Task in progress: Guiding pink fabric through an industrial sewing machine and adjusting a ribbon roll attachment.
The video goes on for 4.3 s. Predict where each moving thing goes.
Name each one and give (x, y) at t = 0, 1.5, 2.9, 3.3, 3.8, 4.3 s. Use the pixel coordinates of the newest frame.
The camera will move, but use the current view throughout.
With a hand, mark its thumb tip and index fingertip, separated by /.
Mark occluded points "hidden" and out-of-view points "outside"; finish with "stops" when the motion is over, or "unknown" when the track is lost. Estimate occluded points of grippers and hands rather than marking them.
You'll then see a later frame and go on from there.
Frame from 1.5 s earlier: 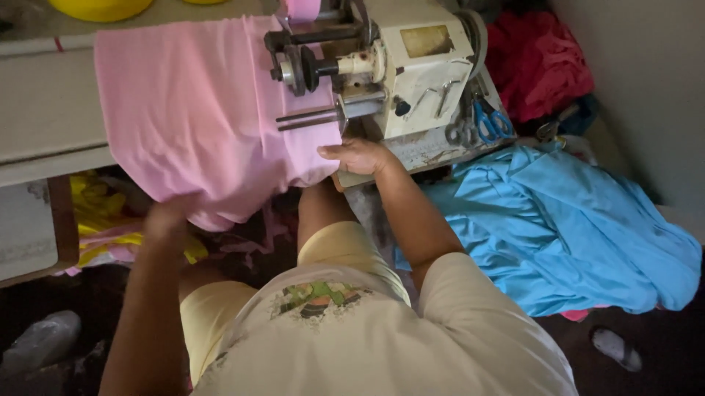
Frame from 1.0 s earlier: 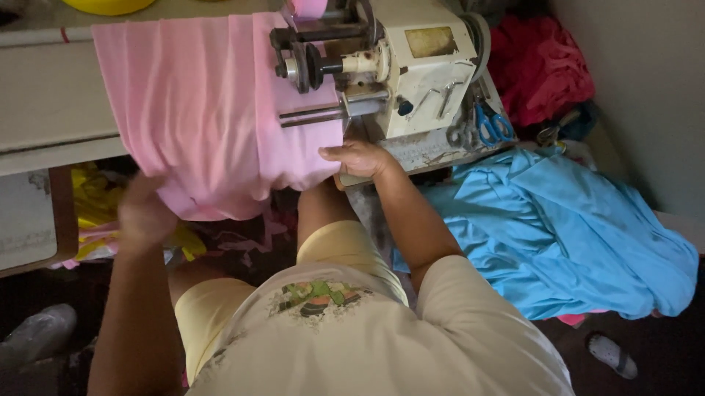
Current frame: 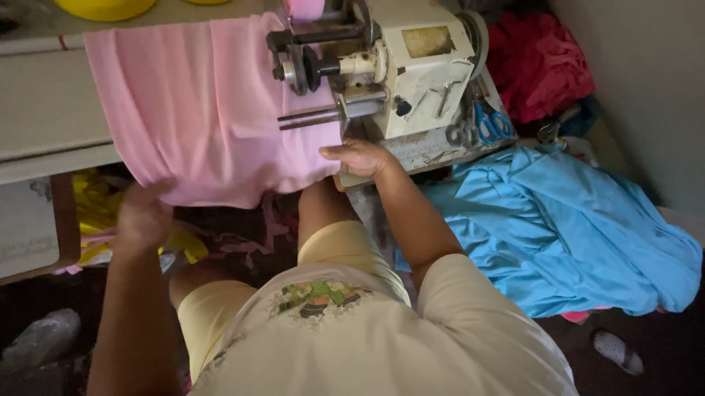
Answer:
left hand: (169, 193)/(166, 175) (172, 197)/(184, 186) (205, 201)/(193, 191) (197, 198)/(196, 184) (205, 199)/(199, 182) (196, 182)/(191, 168)

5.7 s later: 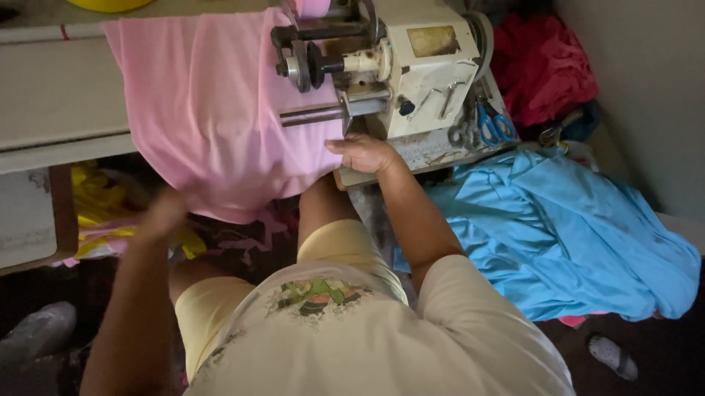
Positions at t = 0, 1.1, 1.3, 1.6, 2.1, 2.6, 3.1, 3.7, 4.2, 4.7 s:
left hand: (196, 197)/(186, 182) (194, 196)/(198, 190) (205, 197)/(206, 186) (213, 195)/(198, 190) (171, 178)/(155, 195) (239, 227)/(224, 214) (221, 203)/(210, 193) (191, 204)/(188, 195) (208, 186)/(207, 183) (217, 192)/(208, 177)
right hand: (332, 147)/(321, 151) (329, 145)/(319, 149) (329, 148)/(320, 153) (326, 147)/(322, 153) (327, 143)/(341, 151) (332, 144)/(327, 142) (323, 156)/(318, 153) (316, 153)/(321, 153) (317, 152)/(316, 147) (326, 149)/(317, 145)

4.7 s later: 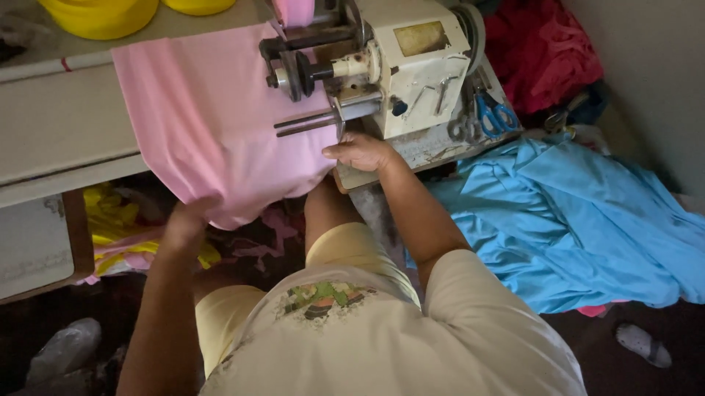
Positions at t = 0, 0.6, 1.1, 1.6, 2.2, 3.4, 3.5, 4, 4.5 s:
left hand: (218, 204)/(210, 190) (223, 201)/(217, 198) (198, 197)/(192, 186) (209, 194)/(202, 185) (210, 191)/(203, 177) (225, 204)/(218, 186) (208, 191)/(205, 175) (216, 198)/(214, 183) (222, 201)/(215, 186)
right hand: (322, 154)/(313, 151) (324, 156)/(313, 152) (324, 159)/(313, 160) (325, 163)/(315, 163) (322, 153)/(313, 155) (329, 152)/(319, 153) (327, 151)/(319, 152) (330, 152)/(325, 154) (333, 148)/(328, 147)

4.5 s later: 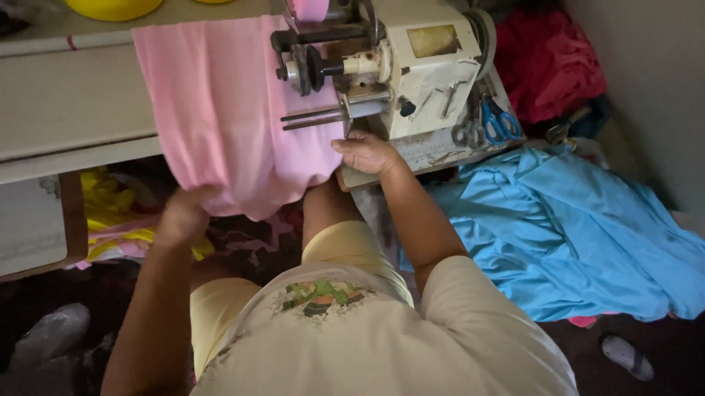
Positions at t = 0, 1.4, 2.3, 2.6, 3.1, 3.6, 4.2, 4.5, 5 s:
left hand: (224, 192)/(216, 178) (193, 181)/(197, 160) (215, 195)/(210, 177) (236, 205)/(225, 193) (195, 193)/(189, 177) (213, 198)/(201, 186) (206, 189)/(203, 184) (197, 182)/(191, 169) (226, 205)/(221, 189)
right hand: (337, 146)/(332, 145) (329, 150)/(321, 153) (336, 148)/(328, 147) (331, 151)/(324, 148) stops

